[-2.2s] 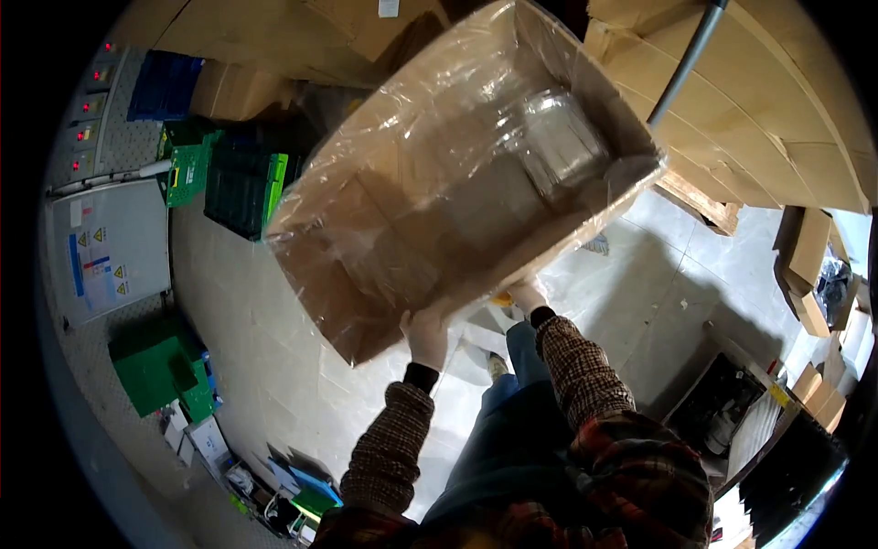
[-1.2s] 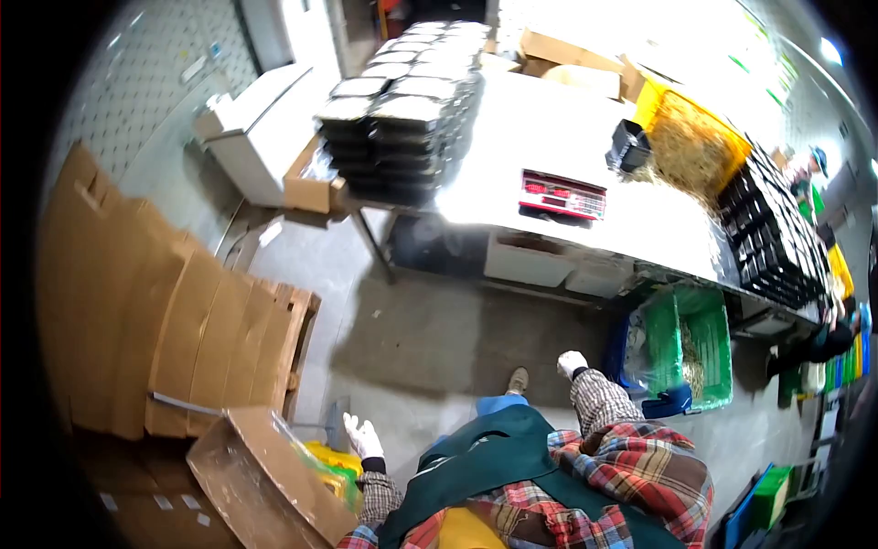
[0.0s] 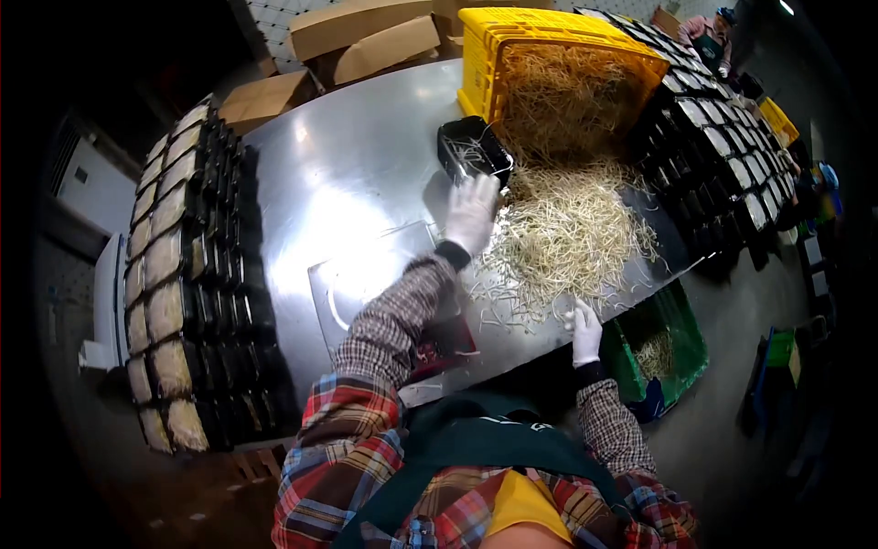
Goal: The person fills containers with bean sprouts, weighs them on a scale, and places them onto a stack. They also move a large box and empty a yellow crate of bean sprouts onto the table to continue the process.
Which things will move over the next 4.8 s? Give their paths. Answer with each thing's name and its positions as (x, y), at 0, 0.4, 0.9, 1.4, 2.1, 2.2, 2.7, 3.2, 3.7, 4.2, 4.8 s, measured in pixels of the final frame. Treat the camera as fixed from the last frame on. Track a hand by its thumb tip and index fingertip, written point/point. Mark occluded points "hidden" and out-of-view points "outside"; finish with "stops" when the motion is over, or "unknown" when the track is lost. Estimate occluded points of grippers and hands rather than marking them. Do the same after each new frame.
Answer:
yellow crate of bean sprouts: (562, 85) (562, 85) (562, 85) (562, 85) (552, 82) (550, 82) (520, 95) (482, 111) (477, 119) stops
stack of empty black trays: (473, 156) (468, 171) (401, 175) (414, 172) stops
black plastic tray: (473, 148) (466, 157) (399, 166) (405, 163) stops
left hand: (483, 220)/(491, 177) (459, 184)/(462, 179) (426, 193)/(414, 179) (584, 87)/(585, 52) (500, 71)/(487, 66) (492, 75)/(480, 69) (400, 107)/(382, 99) (396, 109)/(381, 101) (379, 115)/(363, 109) stops
right hand: (577, 311)/(575, 301) (509, 178)/(503, 191) (482, 186)/(475, 181) (649, 107)/(670, 92) (643, 55)/(632, 44) (642, 55)/(631, 44) (610, 56)/(614, 38) (612, 137)/(620, 130) (608, 154)/(604, 150) (616, 147)/(624, 146) (634, 161)/(640, 167)

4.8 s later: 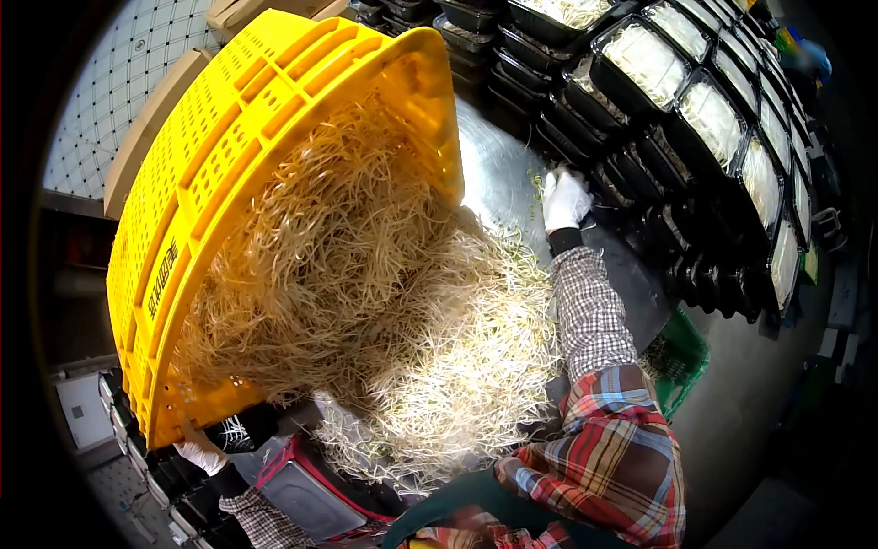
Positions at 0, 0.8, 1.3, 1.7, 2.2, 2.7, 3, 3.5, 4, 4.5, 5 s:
yellow crate of bean sprouts: (285, 231) (286, 236) (282, 237) (279, 236) (276, 235) (289, 248) (275, 253) (251, 269) (263, 287) stops
clump of bean sprouts: hidden hidden hidden hidden hidden hidden hidden hidden hidden (311, 171) (277, 448)
left hand: (178, 416)/(166, 410) (178, 416)/(166, 411) (176, 417)/(164, 411) (175, 417)/(165, 409) (174, 417)/(165, 407) (175, 422)/(168, 406) (185, 399)/(178, 395) (174, 385)/(164, 378) (293, 332)/(240, 283) (267, 229)/(258, 205) (279, 465)/(236, 452)
right hand: (542, 175)/(557, 177) (519, 246)/(511, 237) (515, 135)/(524, 135) (513, 178)/(519, 151) (582, 230)/(584, 216) (490, 282)/(483, 249) (461, 319)/(456, 297) (430, 132)/(444, 96) (343, 205)/(306, 132) (355, 155)/(322, 127) (327, 428)/(236, 460)

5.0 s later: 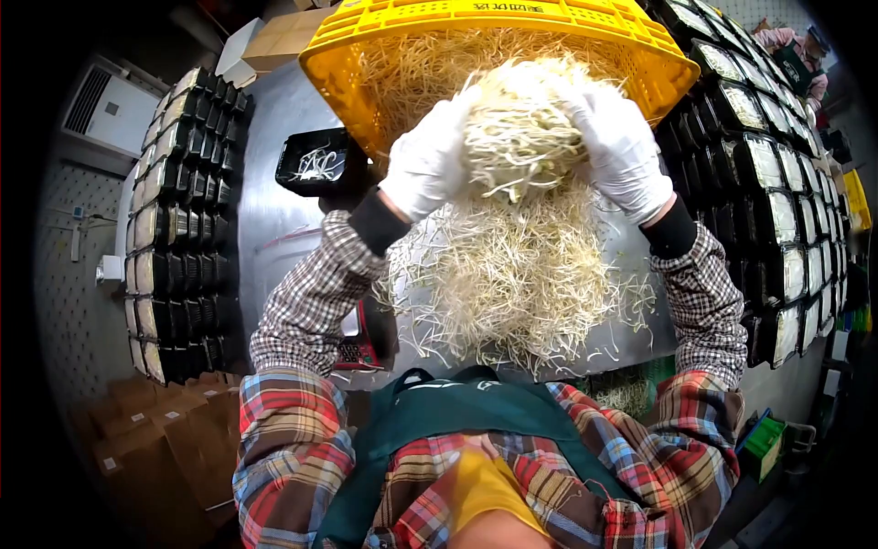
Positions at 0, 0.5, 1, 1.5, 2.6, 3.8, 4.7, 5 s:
black plastic tray: (314, 159) (314, 159) (314, 159) (314, 159) (314, 159) (320, 150) (309, 289) (271, 311)
clump of bean sprouts: (521, 126) (451, 223) (459, 240) (460, 296) hidden hidden hidden hidden
handful of bean sprouts: hidden hidden hidden hidden hidden (457, 245) (283, 309) (264, 315)
left hand: (482, 147)/(486, 100) (447, 251)/(420, 194) (444, 269)/(436, 223) (453, 333)/(435, 270) (418, 335)/(423, 333) (278, 137)/(275, 124) (304, 295)/(300, 261) (292, 322)/(261, 281)
right hand: (578, 142)/(552, 84) (481, 268)/(467, 195) (488, 256)/(468, 205) (491, 334)/(466, 266) (433, 292)/(426, 221) (468, 272)/(482, 226) (306, 286)/(292, 274) (279, 300)/(268, 288)

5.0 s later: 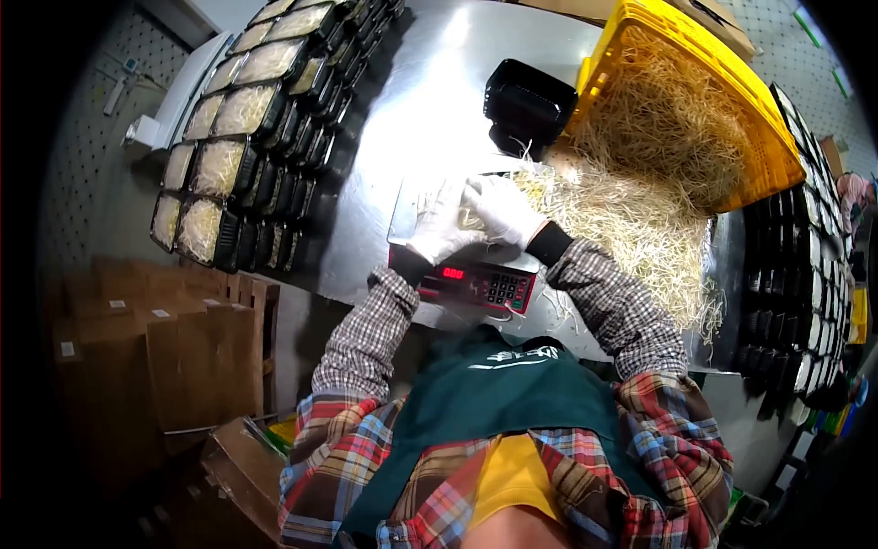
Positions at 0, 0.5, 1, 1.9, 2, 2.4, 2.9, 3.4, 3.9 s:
black plastic tray: (473, 213) (489, 212) stops
handful of bean sprouts: (473, 213) (487, 210) (513, 209) (496, 212) (494, 214) (508, 208) (518, 207) (505, 209) (508, 210)
left hand: (484, 235)/(467, 175) (429, 219)/(433, 179) (499, 215)/(496, 188) (459, 161)/(465, 143) (481, 181)/(484, 152) (490, 234)/(495, 177) (509, 225)/(507, 185) (478, 215)/(477, 175) (501, 203)/(509, 178)
right hand: (476, 205)/(466, 187) (511, 224)/(477, 166) (537, 205)/(531, 177) (536, 201)/(523, 173) (521, 205)/(509, 180) (540, 220)/(525, 174) (546, 214)/(542, 200) (624, 180)/(622, 173) (512, 209)/(513, 179)

